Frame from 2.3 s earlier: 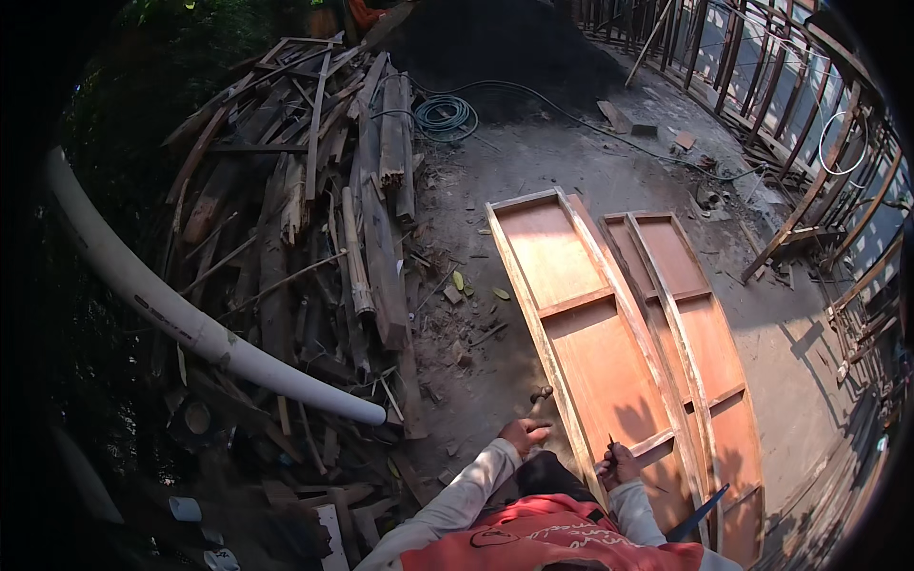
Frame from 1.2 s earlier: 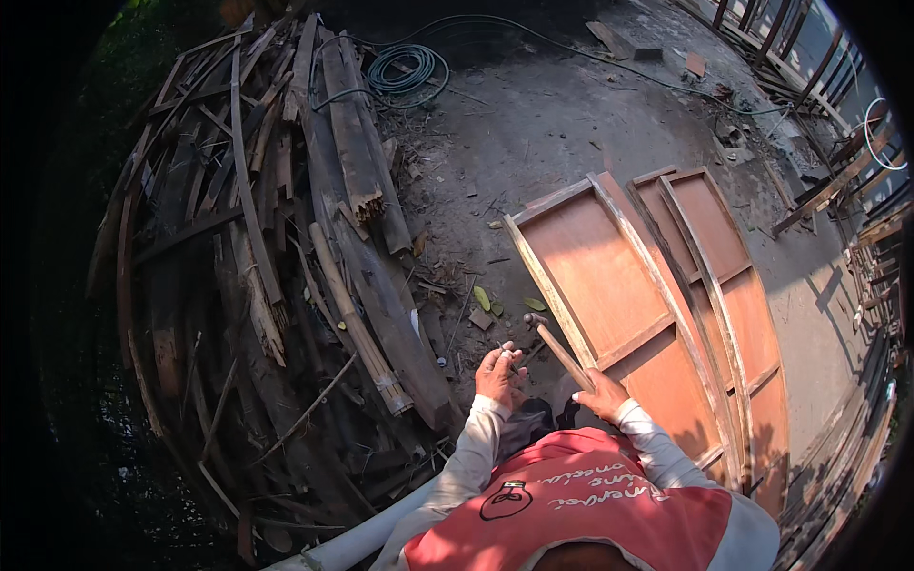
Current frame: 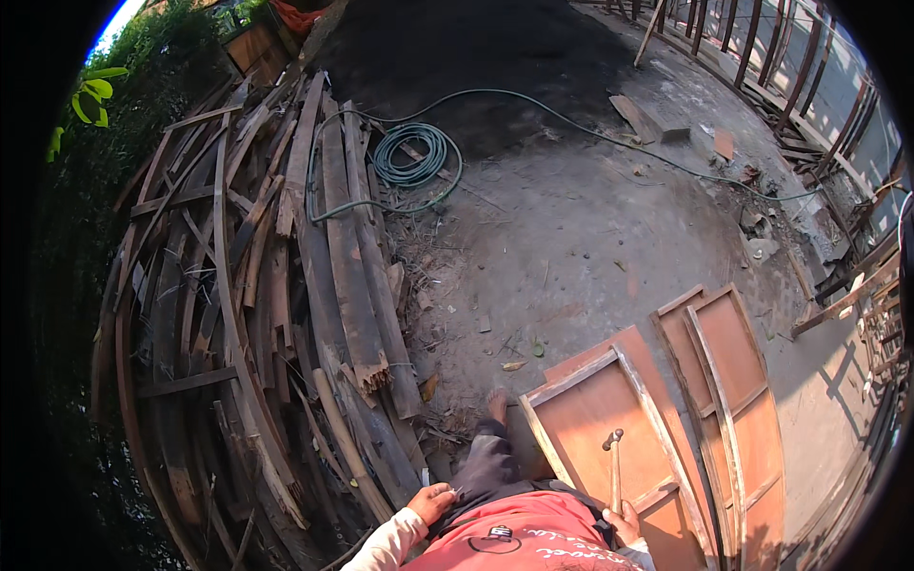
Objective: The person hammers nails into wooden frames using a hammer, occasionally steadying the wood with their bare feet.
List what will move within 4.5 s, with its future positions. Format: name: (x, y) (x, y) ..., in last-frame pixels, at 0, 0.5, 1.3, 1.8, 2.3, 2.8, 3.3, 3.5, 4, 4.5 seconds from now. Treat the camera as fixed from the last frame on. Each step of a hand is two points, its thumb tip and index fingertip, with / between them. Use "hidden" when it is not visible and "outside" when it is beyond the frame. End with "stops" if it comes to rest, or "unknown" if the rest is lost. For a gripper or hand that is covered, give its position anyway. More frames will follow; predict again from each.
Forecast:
ball-peen hammer with wooden handle: (615, 478) (587, 478) (578, 434) (572, 411) (568, 399) (586, 394) (590, 392) (593, 391) (596, 390) (594, 411)
left hand: (454, 492)/(455, 501) (416, 374)/(419, 373) (501, 373)/(494, 368) (564, 383)/(556, 368) (571, 390)/(568, 372) (562, 399)/(567, 373) stops
right hand: (603, 513)/(609, 506) (552, 499)/(557, 501) (565, 528)/(560, 525) (569, 433)/(564, 433) (561, 406)/(556, 408) (579, 398)/(573, 399) (584, 399)/(579, 398) (585, 400)/(581, 398) (589, 400)/(585, 398) (575, 424)/(583, 426)

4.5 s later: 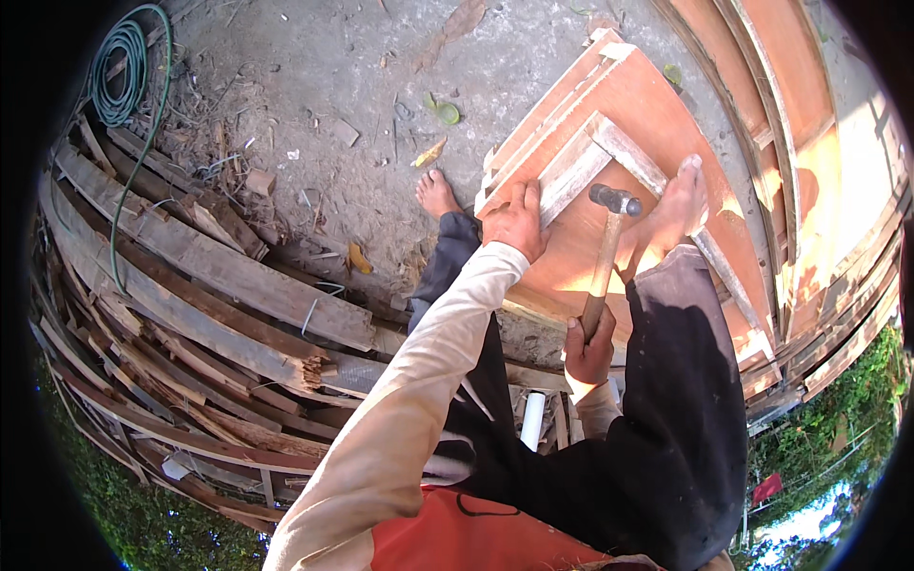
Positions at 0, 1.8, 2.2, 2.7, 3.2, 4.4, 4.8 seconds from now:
ball-peen hammer with wooden handle: (604, 264) (686, 167) (717, 173) (726, 167) (779, 178) (744, 143) (780, 142)
steel nail: hidden (517, 165) (610, 81) (579, 99) (612, 87) (625, 114) (623, 113)
left hand: (545, 229)/(531, 183) (524, 167)/(529, 161) (614, 95)/(616, 88) (590, 117)/(588, 111) (610, 100)/(606, 100) (623, 119)/(615, 113) (621, 119)/(615, 113)
right hand: (574, 323)/(591, 301) (690, 241)/(692, 212) (686, 237)/(696, 208) (713, 205)/(714, 177) (766, 203)/(761, 174) (760, 157)/(745, 139) (766, 154)/(753, 138)

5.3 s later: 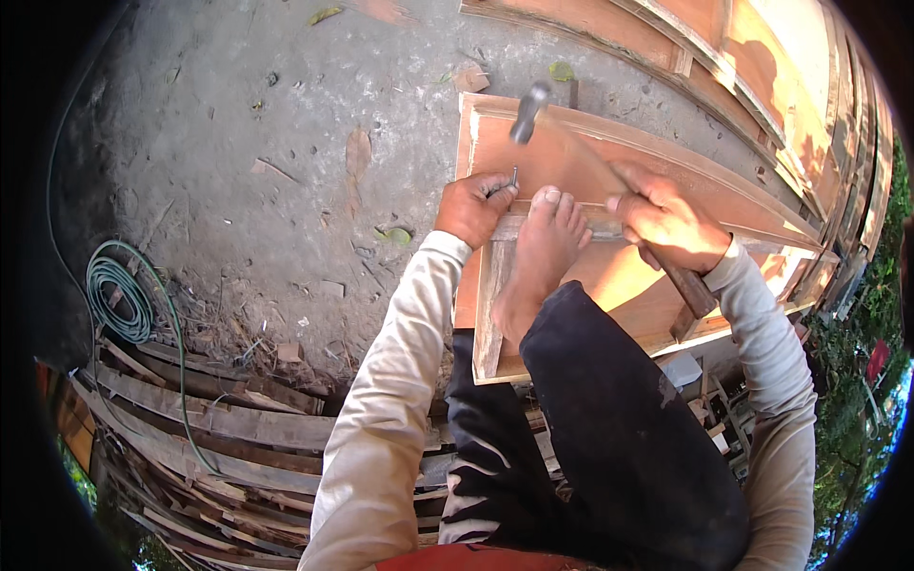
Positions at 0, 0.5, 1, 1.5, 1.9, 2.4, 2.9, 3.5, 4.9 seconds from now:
ball-peen hammer with wooden handle: (600, 174) (603, 188) (614, 166) (636, 124) (611, 157) (653, 99) (715, 55) (606, 195) (590, 210)
left hand: (512, 192)/(510, 185) (514, 197)/(512, 188) (502, 253)/(476, 238) (512, 259)/(484, 225) (512, 260)/(491, 224) (511, 262)/(491, 224) (510, 262)/(491, 227) (510, 263)/(492, 230) (515, 259)/(483, 232)
right hand: (624, 195)/(613, 161) (614, 215)/(596, 200) (634, 181)/(614, 169) (656, 145)/(637, 128) (635, 180)/(620, 162) (668, 126)/(646, 109) (706, 85)/(683, 64) (639, 192)/(633, 183) (609, 233)/(608, 218)

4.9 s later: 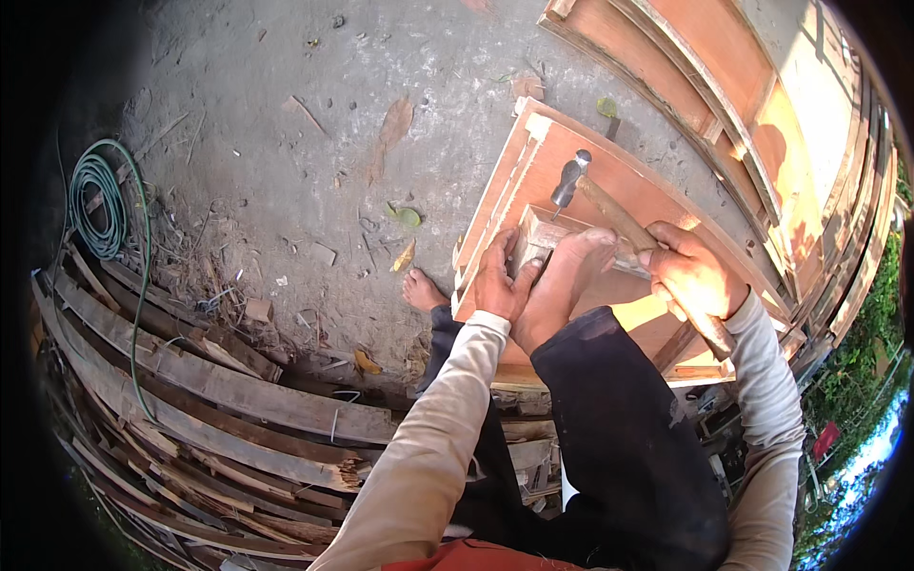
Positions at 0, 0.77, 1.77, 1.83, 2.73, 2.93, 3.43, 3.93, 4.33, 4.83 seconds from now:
ball-peen hammer with wooden handle: (633, 233) (693, 189) (663, 204) (693, 168) (721, 117) (637, 216) (618, 255) (663, 212) (638, 391) (519, 454)
left hand: (533, 265)/(508, 232) (537, 261)/(509, 227) (536, 261)/(507, 226) (536, 257)/(507, 222) (532, 265)/(506, 227) (529, 268)/(503, 231) (529, 265)/(502, 225) (529, 264)/(514, 225) (532, 258)/(509, 215) (511, 236)/(479, 203)
right hand: (648, 254)/(643, 244) (704, 197)/(698, 198) (683, 206)/(674, 191) (707, 194)/(693, 192) (727, 125)/(717, 144) (633, 217)/(631, 203) (644, 210)/(650, 224) (655, 246)/(660, 261) (625, 420)/(623, 426) (510, 462)/(503, 468)

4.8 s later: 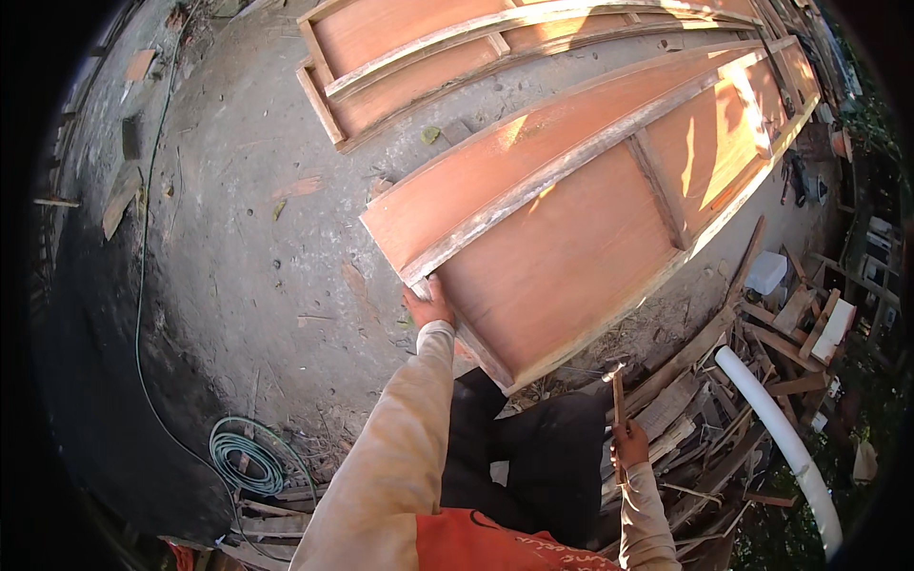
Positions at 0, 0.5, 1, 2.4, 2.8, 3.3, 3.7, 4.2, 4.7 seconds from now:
ball-peen hammer with wooden handle: (620, 411) (498, 442) (391, 455) (399, 430) (406, 445) (473, 443) (520, 473) stops
steel nail: hidden hidden hidden (566, 418) (527, 399) (521, 387) (523, 399) stops
left hand: (434, 277)/(405, 278) (412, 265)/(395, 263) (407, 246)/(389, 248) (556, 391)/(558, 388) (519, 380)/(518, 373) (511, 370)/(510, 363) (512, 382)/(510, 375) (510, 381)/(510, 373) (529, 355)/(528, 345)
right hand: (614, 425)/(615, 434) (494, 447)/(483, 451) (393, 456)/(382, 454) (393, 433)/(384, 427) (400, 453)/(393, 442) (464, 457)/(462, 442) (519, 476)/(516, 465) stops

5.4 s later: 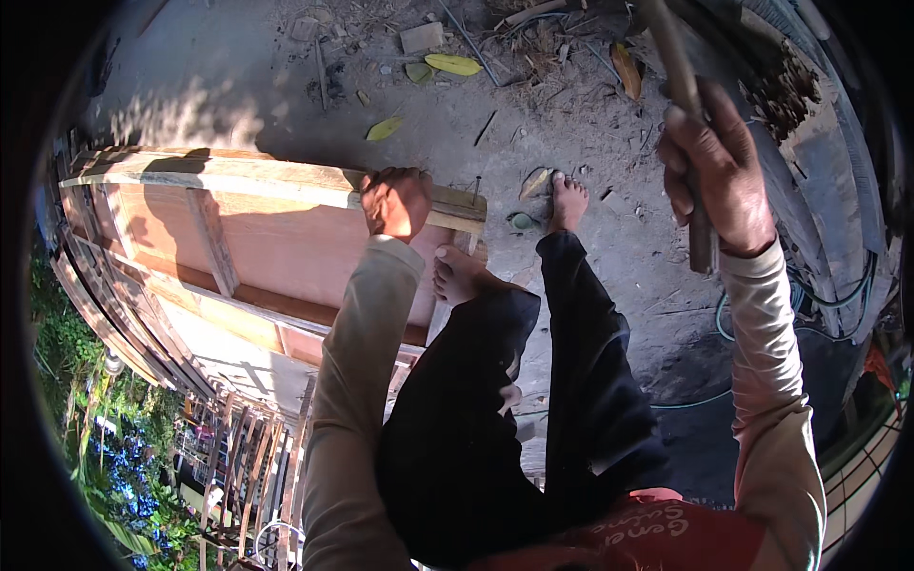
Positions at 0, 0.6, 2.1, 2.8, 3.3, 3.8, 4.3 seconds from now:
ball-peen hammer with wooden handle: (687, 103) (697, 116) (524, 322) (509, 289) (565, 256) (764, 142) (709, 137)
left hand: (424, 174)/(413, 180) (430, 170)/(420, 176) (438, 237)/(433, 179) (432, 236)/(433, 180) (433, 233)/(434, 179) (452, 236)/(435, 190) (457, 234)/(439, 193)
right hand: (674, 108)/(662, 97) (659, 130)/(657, 139) (537, 363)/(538, 333) (511, 290)/(498, 299) (561, 287)/(558, 291) (705, 149)/(696, 138) (632, 189)/(640, 190)

